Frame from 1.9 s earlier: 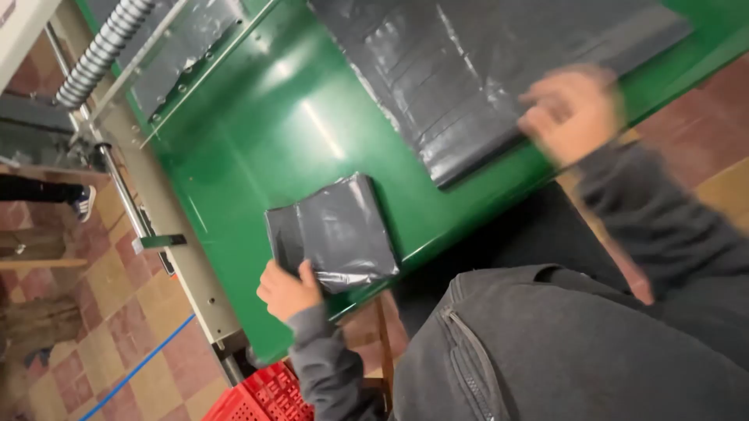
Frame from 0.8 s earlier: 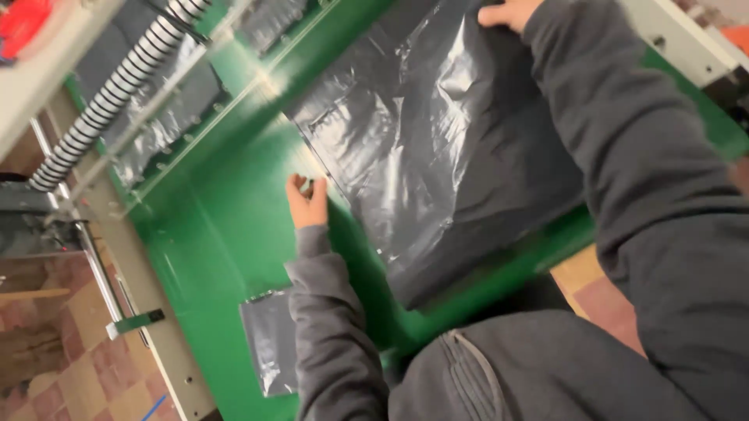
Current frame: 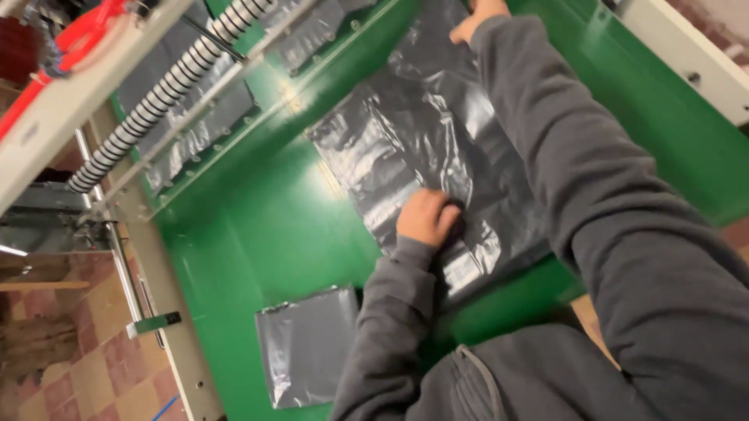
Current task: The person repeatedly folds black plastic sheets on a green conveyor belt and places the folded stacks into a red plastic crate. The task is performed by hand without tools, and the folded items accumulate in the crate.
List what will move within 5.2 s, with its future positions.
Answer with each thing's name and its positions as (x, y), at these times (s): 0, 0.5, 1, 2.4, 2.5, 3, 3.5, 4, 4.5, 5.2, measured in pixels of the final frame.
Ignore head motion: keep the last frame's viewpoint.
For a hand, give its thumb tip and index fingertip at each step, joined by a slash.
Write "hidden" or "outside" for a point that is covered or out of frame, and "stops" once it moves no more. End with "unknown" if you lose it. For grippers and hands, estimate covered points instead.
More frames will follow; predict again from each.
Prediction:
black plastic sheet stack: (433, 164) (474, 208) (491, 222) (443, 289) (352, 327) (350, 361) outside outside outside hidden
left hand: (447, 206)/(441, 193) (314, 229)/(345, 209) (454, 310)/(449, 308) (368, 390)/(356, 390) (294, 397)/(273, 407) (300, 376)/(271, 376) outside outside outside outside
right hand: (458, 44)/(478, 24) (592, 180)/(582, 178) (484, 303)/(469, 281) (475, 271)/(475, 252) (417, 313)/(413, 291) (378, 365)/(373, 333) outside outside outside (524, 416)/(512, 403)

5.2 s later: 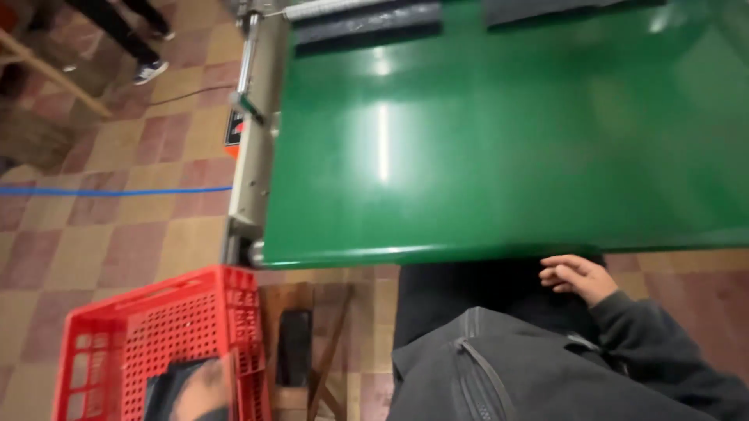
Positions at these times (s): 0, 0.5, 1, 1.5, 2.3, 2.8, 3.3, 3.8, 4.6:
black plastic sheet stack: (366, 26) (366, 26) (401, 125) (417, 164) (396, 105) (411, 120) (408, 136) (430, 157) (486, 163)
black plastic sheet stack: (568, 9) (568, 9) (639, 156) (688, 153) (665, 119) stops
left hand: (226, 365)/(226, 365) (395, 253)/(406, 261) (365, 254)/(379, 249) (325, 241)/(315, 221) (311, 197)/(296, 203) (425, 145)/(406, 117) (432, 122)/(428, 108) (289, 120)/(312, 103) (438, 259)/(434, 250)
right hand: (559, 267)/(547, 260) (633, 246)/(625, 239) (649, 259)/(644, 252) outside (484, 170)/(492, 169) (495, 103)/(517, 90) (453, 35)/(466, 34) (546, 178)/(531, 178) (450, 244)/(438, 233)

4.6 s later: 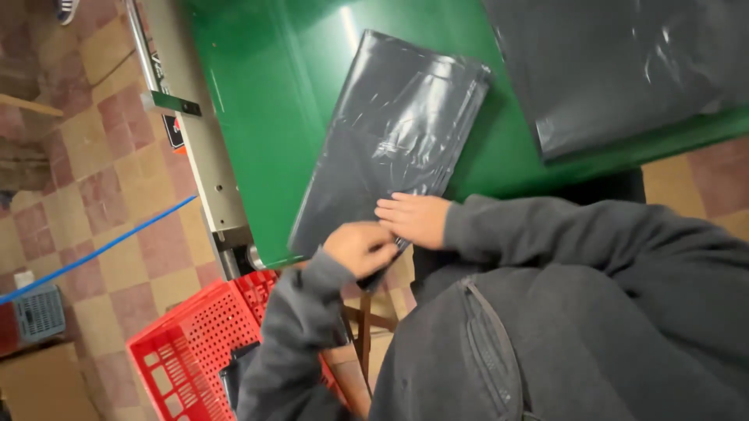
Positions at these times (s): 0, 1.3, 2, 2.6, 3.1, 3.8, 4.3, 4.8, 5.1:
black plastic sheet stack: (392, 146) (333, 174) stops
black plastic sheet stack: (620, 64) (610, 33) outside outside (576, 59) (616, 64) (653, 59) (669, 83) (419, 137)
left hand: (391, 247)/(387, 236) (530, 171)/(519, 148) (528, 15)/outside (626, 50)/(628, 1) (377, 51)/(403, 62) (567, 189)/(550, 185) (580, 63)/(553, 77) (602, 84)/(587, 81) (353, 188)/(326, 197)
right hand: (397, 229)/(384, 220) outside outside outside outside (589, 177)/(575, 144) (733, 97)/(719, 99) (720, 102)/(736, 92) (488, 132)/(484, 109)

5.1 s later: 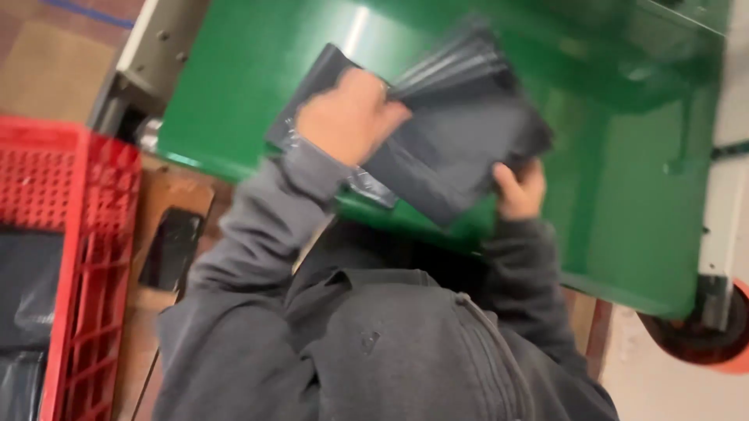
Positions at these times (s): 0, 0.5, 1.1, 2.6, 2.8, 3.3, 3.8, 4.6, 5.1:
black plastic sheet stack: (456, 129) (385, 136) (227, 241) outside hidden hidden hidden hidden hidden
black plastic sheet stack: outside outside outside outside outside outside outside (346, 54) (363, 75)
black plastic sheet stack: outside outside outside outside outside outside outside (572, 158) (605, 163)
left hand: (404, 112)/(374, 97) (330, 109)/(304, 81) (97, 288)/(66, 257) (153, 287)/(150, 280) (300, 270)/(310, 272) (304, 232)/(322, 246) (257, 221)/(294, 226) outside (255, 127)/(224, 119)
right hand: (502, 170)/(513, 152) (427, 150)/(433, 134) (285, 233)/(272, 207) (425, 268)/(413, 257) (479, 288)/(470, 280) (501, 298)/(493, 289) (510, 289)/(492, 276) (646, 127)/(627, 114) (415, 177)/(427, 176)

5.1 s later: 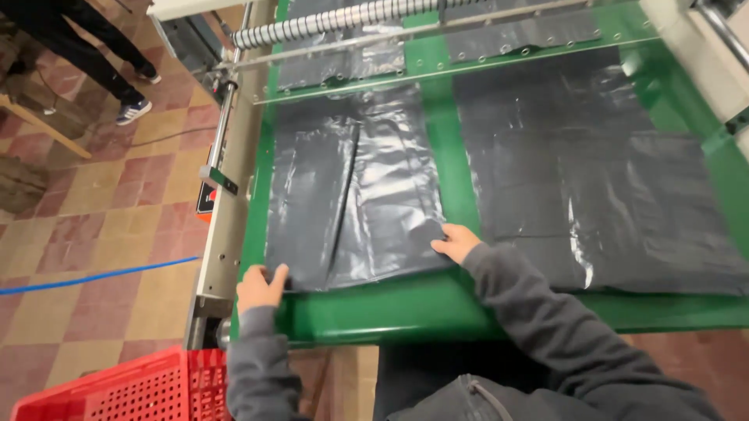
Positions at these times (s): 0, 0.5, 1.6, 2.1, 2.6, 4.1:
black plastic sheet stack: (351, 193) (371, 208) (399, 219) (397, 245) (400, 246) (319, 276)
black plastic sheet stack: (591, 175) (591, 175) (591, 175) (591, 175) (591, 175) (562, 239)
left hand: (286, 267)/(263, 271) (286, 283)/(279, 289) (398, 199)/(398, 189) (255, 201)/(290, 202) (340, 317)/(342, 295) (521, 350)/(523, 334)
right hand: (433, 252)/(443, 246) (434, 172)/(441, 164) (432, 119)/(438, 109) (478, 270)/(482, 269) (405, 318)/(389, 286) (730, 333)/(739, 324)

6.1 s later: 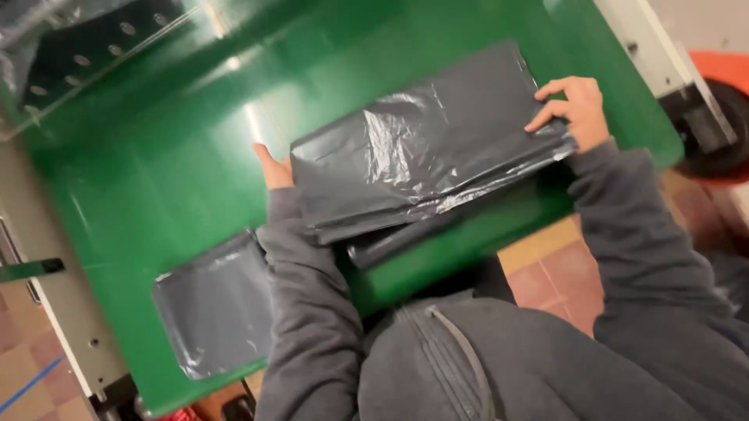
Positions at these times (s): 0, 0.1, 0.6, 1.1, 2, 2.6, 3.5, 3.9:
black plastic sheet stack: (427, 146) (422, 153) (415, 156) (468, 165) (309, 267) (237, 345) outside outside
left hand: (277, 147)/(270, 137) (261, 151)/(305, 142) (384, 249)/(375, 234) (385, 145)/(412, 172) (232, 372)/(210, 369) (219, 330)/(166, 347) outside outside
right hand: (532, 131)/(532, 127) (530, 134)/(529, 132) (428, 226)/(407, 197) (521, 198)/(513, 201) (365, 236)/(362, 214) (265, 380)/(229, 348) outside outside

